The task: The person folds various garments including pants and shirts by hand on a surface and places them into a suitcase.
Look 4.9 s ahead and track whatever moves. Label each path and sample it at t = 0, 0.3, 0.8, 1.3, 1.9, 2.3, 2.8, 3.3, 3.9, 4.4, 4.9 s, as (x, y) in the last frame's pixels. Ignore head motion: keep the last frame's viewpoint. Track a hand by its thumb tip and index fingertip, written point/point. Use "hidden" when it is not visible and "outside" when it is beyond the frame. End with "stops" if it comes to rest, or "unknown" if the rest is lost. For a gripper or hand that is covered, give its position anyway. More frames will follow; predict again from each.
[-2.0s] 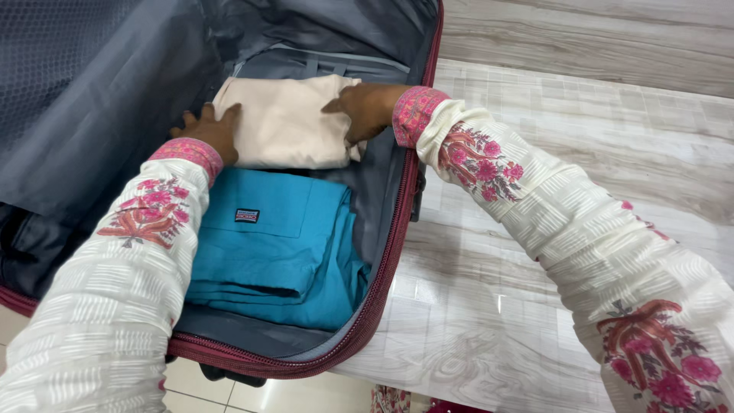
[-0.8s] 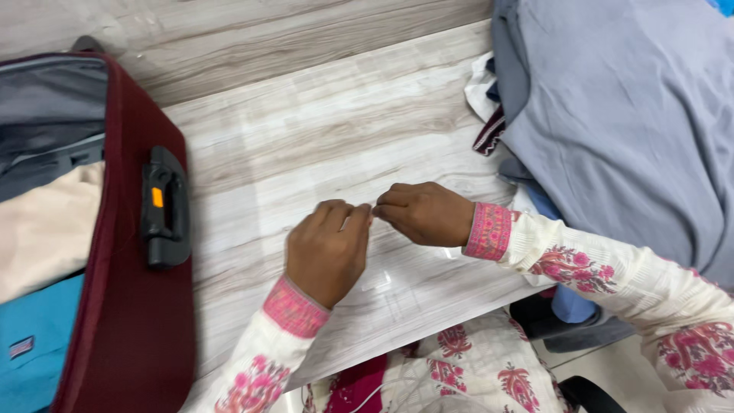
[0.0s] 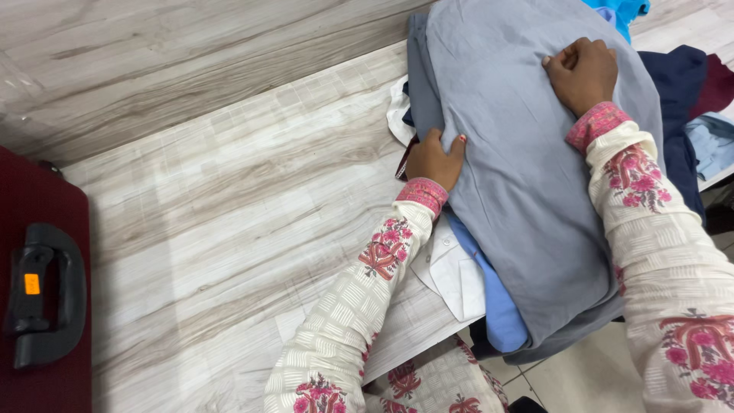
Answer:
light grey drawstring pants: (522, 155) (525, 146) (511, 141) (488, 194) (296, 252) (305, 262) (295, 255) (311, 274) (358, 287) (315, 260) (314, 285)
left hand: (464, 139)/(441, 137) (485, 102)/(456, 103) (437, 121)/(413, 112) (412, 179)/(413, 167) (200, 341)/(191, 242) (235, 225)/(221, 216) (281, 280)/(265, 285) (104, 330)/(116, 318) (271, 196)/(260, 189) (169, 252)/(135, 234) outside
right hand: (547, 63)/(563, 67) (569, 50)/(585, 44) (558, 27)/(564, 37) (484, 149)/(495, 91) (509, 130)/(467, 99) (341, 152)/(335, 131) (312, 296)/(303, 276) (437, 129)/(434, 128) (345, 190)/(344, 164) (392, 162)/(388, 125) (470, 388)/(447, 384)

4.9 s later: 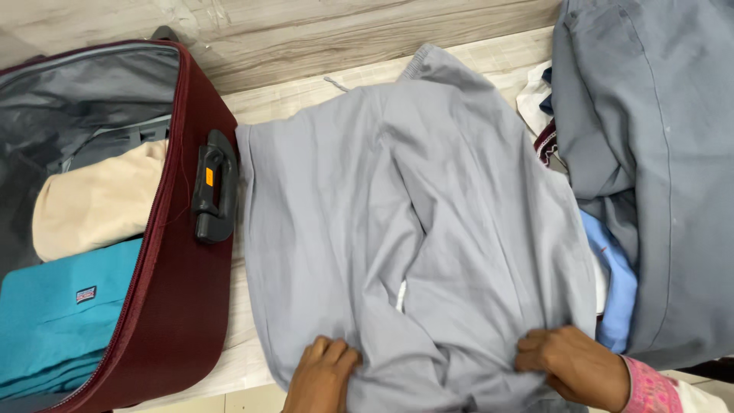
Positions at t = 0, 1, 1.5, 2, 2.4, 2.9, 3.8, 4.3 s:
light grey drawstring pants: (413, 241) (414, 261) (405, 262) (403, 255) (410, 226) (399, 229) (405, 234) (362, 260)
left hand: (347, 373)/(355, 361) (391, 257)/(377, 217) (302, 176)/(270, 158) (408, 189)/(380, 154) (402, 129)/(376, 102) (418, 171)/(398, 140) (392, 202)/(374, 172) (244, 176)/(268, 169)
right hand: (547, 381)/(523, 370) (452, 196)/(469, 180) (475, 109)/(508, 83) (483, 114)/(499, 113) (495, 97)/(513, 73) (488, 119)/(521, 116) (463, 73)/(457, 66) (269, 170)/(280, 141)

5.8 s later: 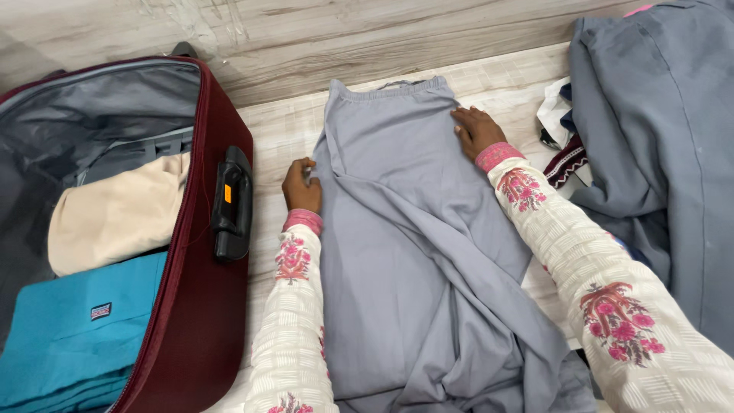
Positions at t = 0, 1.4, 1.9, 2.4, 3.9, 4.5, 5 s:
light grey drawstring pants: (419, 252) (421, 278) (411, 277) (416, 277) (439, 232) (438, 262) (447, 263)
left hand: (311, 179)/(310, 164) (474, 388)/(460, 334) (338, 349)/(313, 318) (327, 332)/(310, 307) (328, 213)/(331, 207) (401, 378)/(402, 374) (418, 389)/(425, 389)
right hand: (459, 128)/(455, 110) outside/(413, 370) outside (514, 288)/(527, 248) (523, 143)/(547, 133) (498, 307)/(500, 275) (529, 362)/(526, 346)

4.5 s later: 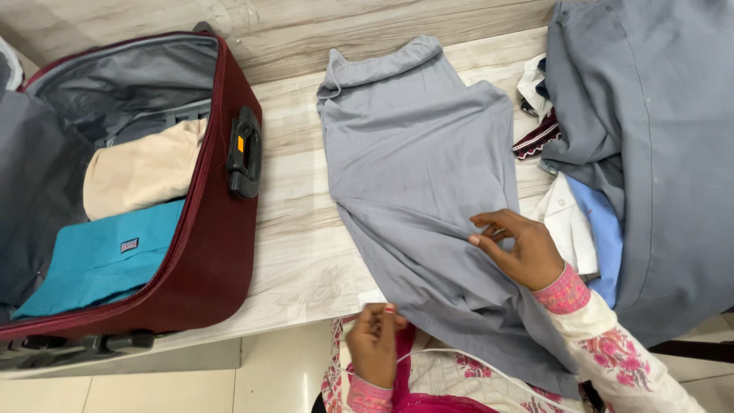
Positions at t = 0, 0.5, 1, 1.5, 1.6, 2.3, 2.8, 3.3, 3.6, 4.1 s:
light grey drawstring pants: (424, 206) (431, 205) (422, 213) (423, 213) (424, 213) (417, 217) (423, 224) (427, 206) (433, 184) (432, 184)
left hand: (390, 310)/(391, 308) (404, 318)/(411, 321) (345, 328)/(328, 316) (333, 304)/(378, 284) (344, 304)/(387, 286) (375, 342)/(392, 325) (338, 303)/(316, 284) (345, 191)/(338, 165) (348, 147)/(341, 124) (336, 149)/(324, 133)
right hand: (475, 240)/(478, 216) (498, 281)/(497, 272) (480, 293)/(487, 284) (443, 319)/(445, 322) (474, 276)/(486, 283) (514, 248)/(495, 220) (514, 261)/(538, 224) (492, 158)/(484, 143) (485, 112)/(479, 98) (505, 94)/(503, 91)

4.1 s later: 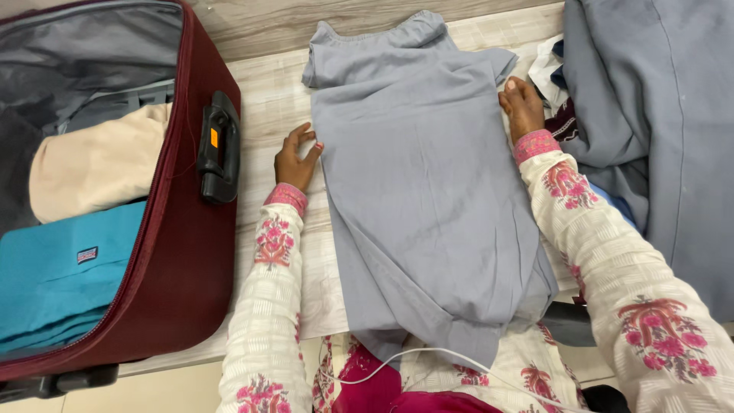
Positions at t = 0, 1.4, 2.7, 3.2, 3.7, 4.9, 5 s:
light grey drawstring pants: (427, 184) (432, 195) (429, 199) (426, 205) (441, 247) (416, 164) (413, 166)
left hand: (321, 146)/(307, 126) (375, 327)/(373, 324) (357, 338)/(347, 322) (383, 351)/(379, 350) outside (287, 114)/(307, 103) (282, 126)/(298, 112)
right hand: (508, 86)/(506, 81) (537, 304)/(549, 269) (525, 325)/(538, 290) (515, 332)/(510, 331) (621, 364)/(597, 346) (491, 66)/(465, 65) (480, 81)/(461, 81)

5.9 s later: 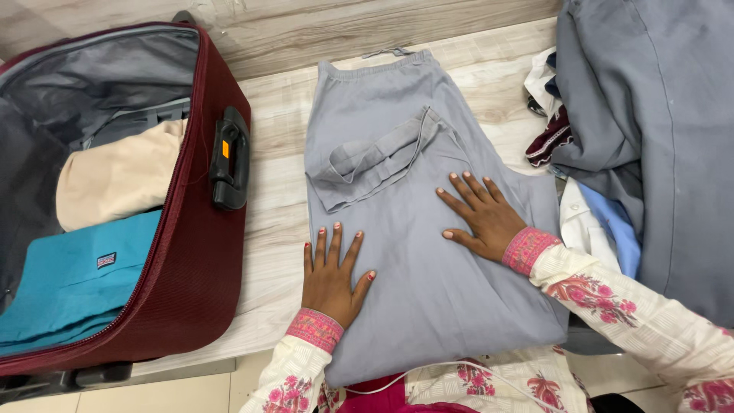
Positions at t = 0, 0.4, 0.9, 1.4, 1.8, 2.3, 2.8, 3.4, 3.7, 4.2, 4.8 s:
light grey drawstring pants: (413, 229) (411, 221) (411, 227) (413, 224) (413, 223) (409, 218) (409, 218) (422, 218) (412, 207) stops
left hand: (372, 269)/(359, 229) (338, 199)/(335, 173) (333, 175)/(308, 139) (343, 173)/(319, 133) (336, 177)/(326, 148) (313, 119)/(307, 116) (345, 145)/(336, 120) (389, 150)/(383, 127) (378, 124)/(351, 97) (376, 183)/(361, 147) (318, 259)/(312, 232)
right hand: (443, 233)/(437, 188) (430, 147)/(445, 120) (433, 144)/(450, 126) (447, 137)/(428, 123) (450, 140)/(436, 124) (462, 94)/(447, 83) (421, 123)/(427, 98) (410, 151)/(402, 127) (409, 114)/(420, 82) (430, 174)/(433, 135) (504, 221)/(509, 187)

